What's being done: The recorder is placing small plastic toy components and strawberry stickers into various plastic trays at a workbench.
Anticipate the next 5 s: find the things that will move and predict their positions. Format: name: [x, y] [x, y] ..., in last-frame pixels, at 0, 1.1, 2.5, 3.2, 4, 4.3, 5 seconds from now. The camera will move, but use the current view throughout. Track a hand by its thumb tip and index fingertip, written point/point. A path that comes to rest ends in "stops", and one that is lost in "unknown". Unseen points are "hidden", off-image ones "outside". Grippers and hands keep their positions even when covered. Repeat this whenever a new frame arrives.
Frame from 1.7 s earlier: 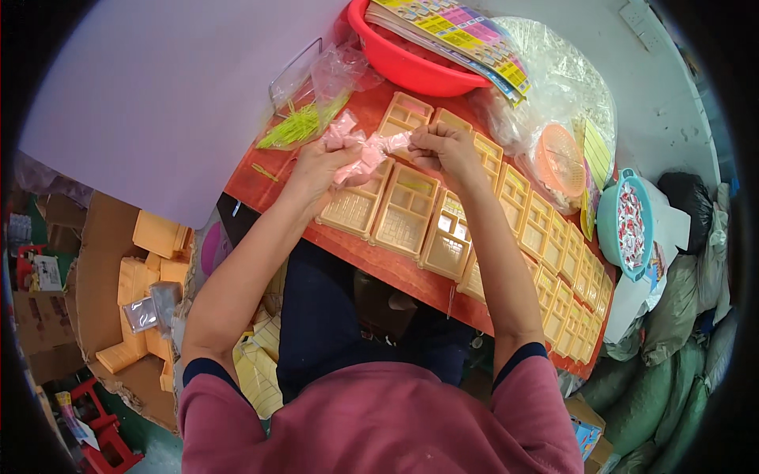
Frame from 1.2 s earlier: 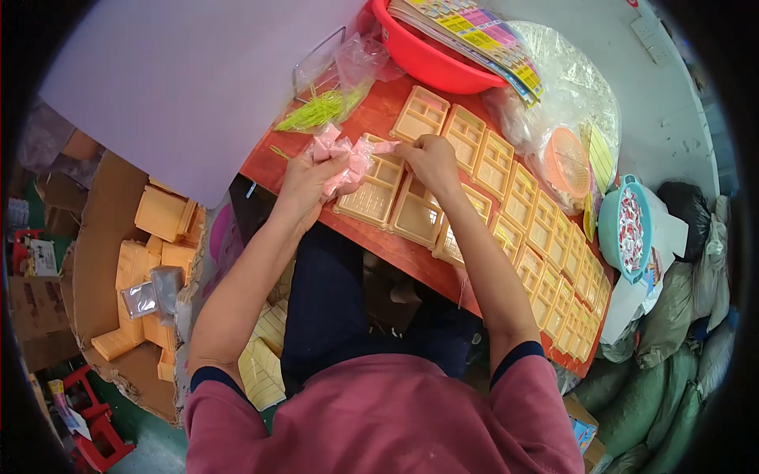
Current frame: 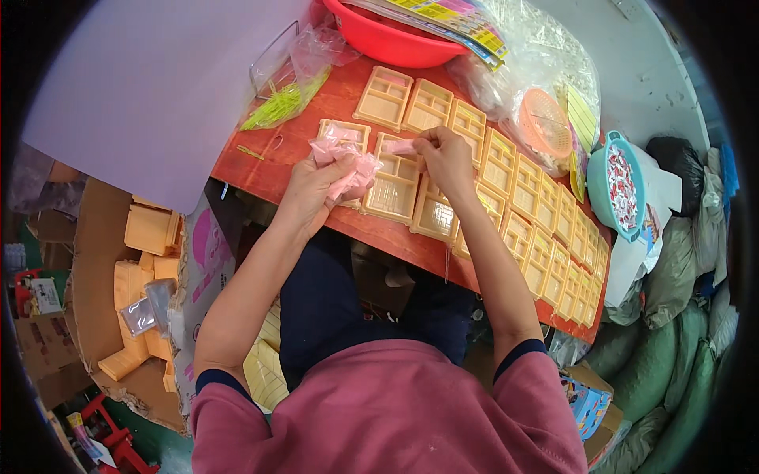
bunch of pink packets: [346, 166] [359, 159] [430, 169] [440, 159] [425, 164] [438, 170] [477, 202]
left hand: [350, 154]/[354, 152] [362, 151]/[366, 152] [441, 156]/[443, 160] [444, 144]/[447, 146] [437, 151]/[437, 154] [455, 159]/[455, 163] [495, 206]/[486, 209]
right hand: [418, 137]/[418, 141] [410, 127]/[418, 131] [471, 109]/[473, 106] [468, 157]/[463, 156] [463, 164]/[460, 166] [497, 186]/[493, 185] [504, 189]/[506, 186]

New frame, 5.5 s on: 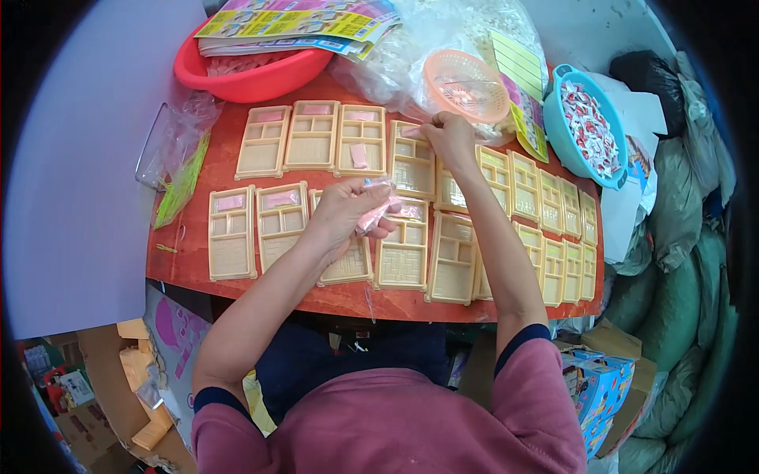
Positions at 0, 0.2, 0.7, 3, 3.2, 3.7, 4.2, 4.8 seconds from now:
bunch of pink packets: [377, 207] [381, 225] [370, 235] [425, 208] [446, 208] [458, 215] [439, 209] [464, 206]
left hand: [384, 183]/[389, 190] [391, 206]/[396, 214] [380, 218]/[384, 226] [432, 198]/[432, 192] [459, 203]/[456, 195] [475, 220]/[471, 209] [452, 205]/[447, 200] [480, 201]/[475, 197]
right hand: [422, 124]/[427, 124] [423, 127]/[430, 123] [355, 152]/[358, 146] [464, 204]/[461, 201] [469, 196]/[465, 197] [500, 216]/[495, 218] [508, 221]/[506, 226] [505, 196]/[499, 199]

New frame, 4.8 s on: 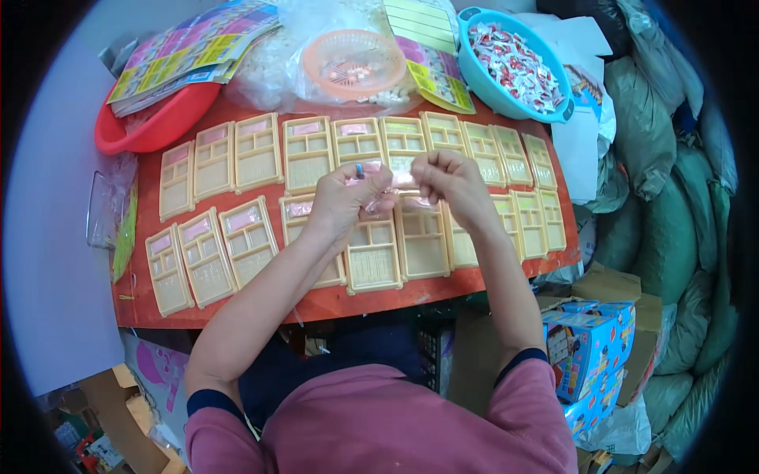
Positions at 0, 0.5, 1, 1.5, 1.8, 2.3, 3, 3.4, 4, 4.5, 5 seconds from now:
bunch of pink packets: [372, 185] [365, 175] [393, 182] [398, 169] [398, 171] [414, 171] hidden hidden hidden hidden hidden
small pink packet: [402, 179] [399, 128] stops
small pink packet: hidden hidden [418, 167] [442, 122] stops
small pink packet: hidden hidden hidden hidden hidden hidden [443, 165] [516, 136] hidden hidden hidden
left hand: [386, 175]/[384, 173] [372, 164]/[373, 161] [408, 173]/[404, 169] [399, 160]/[401, 154] [400, 162]/[396, 153] [417, 162]/[415, 155] [431, 158]/[434, 146] [427, 185]/[430, 179] [247, 157]/[252, 152] [150, 124]/[150, 119] [166, 110]/[169, 93]
right hand: [418, 162]/[414, 167] [416, 115]/[420, 116] [430, 152]/[428, 156] [456, 116]/[457, 121] [457, 119]/[459, 122] [485, 133]/[481, 132] [447, 164]/[443, 165] [518, 132]/[515, 131] [511, 128]/[515, 119] [250, 397]/[225, 375] [205, 386]/[185, 362]

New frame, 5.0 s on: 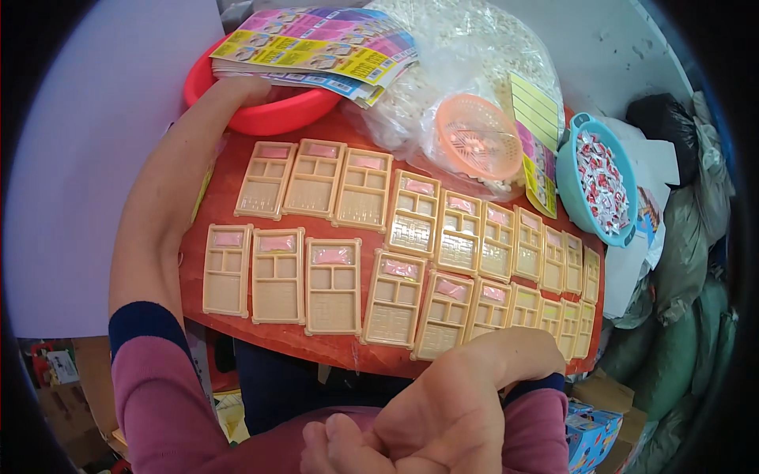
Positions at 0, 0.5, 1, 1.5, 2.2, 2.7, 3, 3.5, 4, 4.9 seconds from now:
bunch of pink packets: hidden [251, 76] [445, 225] [495, 292] [519, 300] [520, 307] [521, 320] [522, 330] [512, 340] [517, 342]
small pink packet: hidden hidden hidden hidden hidden [570, 301] [582, 311] [594, 324] stops
left hand: [269, 96]/[276, 79] [237, 72]/[243, 66] [432, 211]/[441, 201] [497, 272]/[501, 271] [525, 280]/[523, 278] [529, 288]/[526, 287] [532, 303]/[526, 300] [539, 314]/[531, 309] [527, 318]/[522, 318] [533, 324]/[526, 324]
right hand: [336, 460]/[321, 439] [346, 314]/[360, 308] [484, 223]/[476, 214] [596, 266]/[593, 264] [589, 260]/[589, 259] [576, 298]/[573, 294] [591, 312]/[590, 311] [546, 327]/[543, 320] [580, 311]/[579, 312] [547, 329]/[541, 323]

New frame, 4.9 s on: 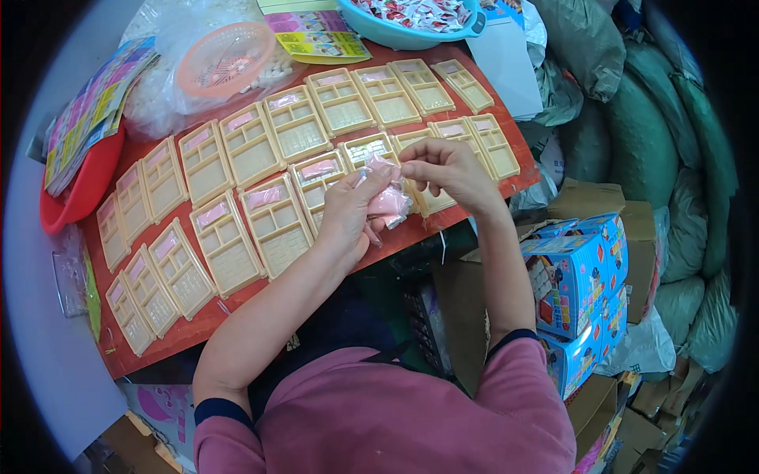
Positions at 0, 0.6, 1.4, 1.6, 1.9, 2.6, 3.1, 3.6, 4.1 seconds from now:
bunch of pink packets: [387, 198] [371, 211] [356, 245] [331, 254] [218, 241] hidden hidden hidden hidden
orange plastic basket: [225, 59] [225, 59] [225, 59] [225, 59] [225, 59] [225, 59] [225, 59] [238, 58] [191, 5]
small pink packet: hidden [418, 145] [367, 152] [357, 144] stops
left hand: [385, 167]/[387, 173] [357, 182]/[369, 181] [343, 213]/[353, 220] [322, 218]/[332, 230] [186, 209]/[203, 210] [67, 174]/[69, 177] [132, 115]/[131, 117] [209, 81]/[197, 95] [158, 29]/[147, 19]
right hand: [409, 162]/[404, 161] [428, 135]/[428, 129] [388, 136]/[388, 134] [383, 136]/[386, 126] [382, 215]/[385, 212] [377, 122]/[375, 121] [405, 32]/outside [410, 18]/[413, 7] outside

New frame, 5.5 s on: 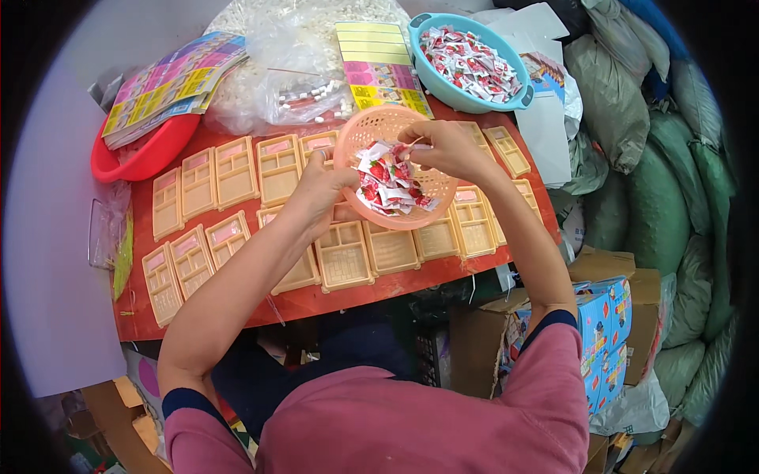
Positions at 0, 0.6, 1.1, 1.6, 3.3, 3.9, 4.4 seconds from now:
orange plastic basket: [396, 167] [382, 176] [401, 175] [406, 175] [393, 178] [399, 181] [401, 195]
handful of strawberry packets: [389, 180] [377, 189] [394, 189] [400, 188] [392, 193] [398, 195] [398, 211]
strawberry packet: hidden [432, 156] [505, 133] [503, 134] hidden [492, 127] [492, 127]
left hand: [359, 178]/[344, 153] [340, 192]/[331, 166] [353, 189]/[347, 168] [362, 188]/[355, 166] [353, 195]/[341, 170] [365, 195]/[353, 171] [362, 205]/[352, 180]
right hand: [415, 151]/[404, 140] [433, 137]/[426, 131] [506, 120]/[507, 118] [510, 125]/[516, 122] [465, 122]/[475, 125] [411, 165]/[412, 162] [401, 184]/[393, 168]

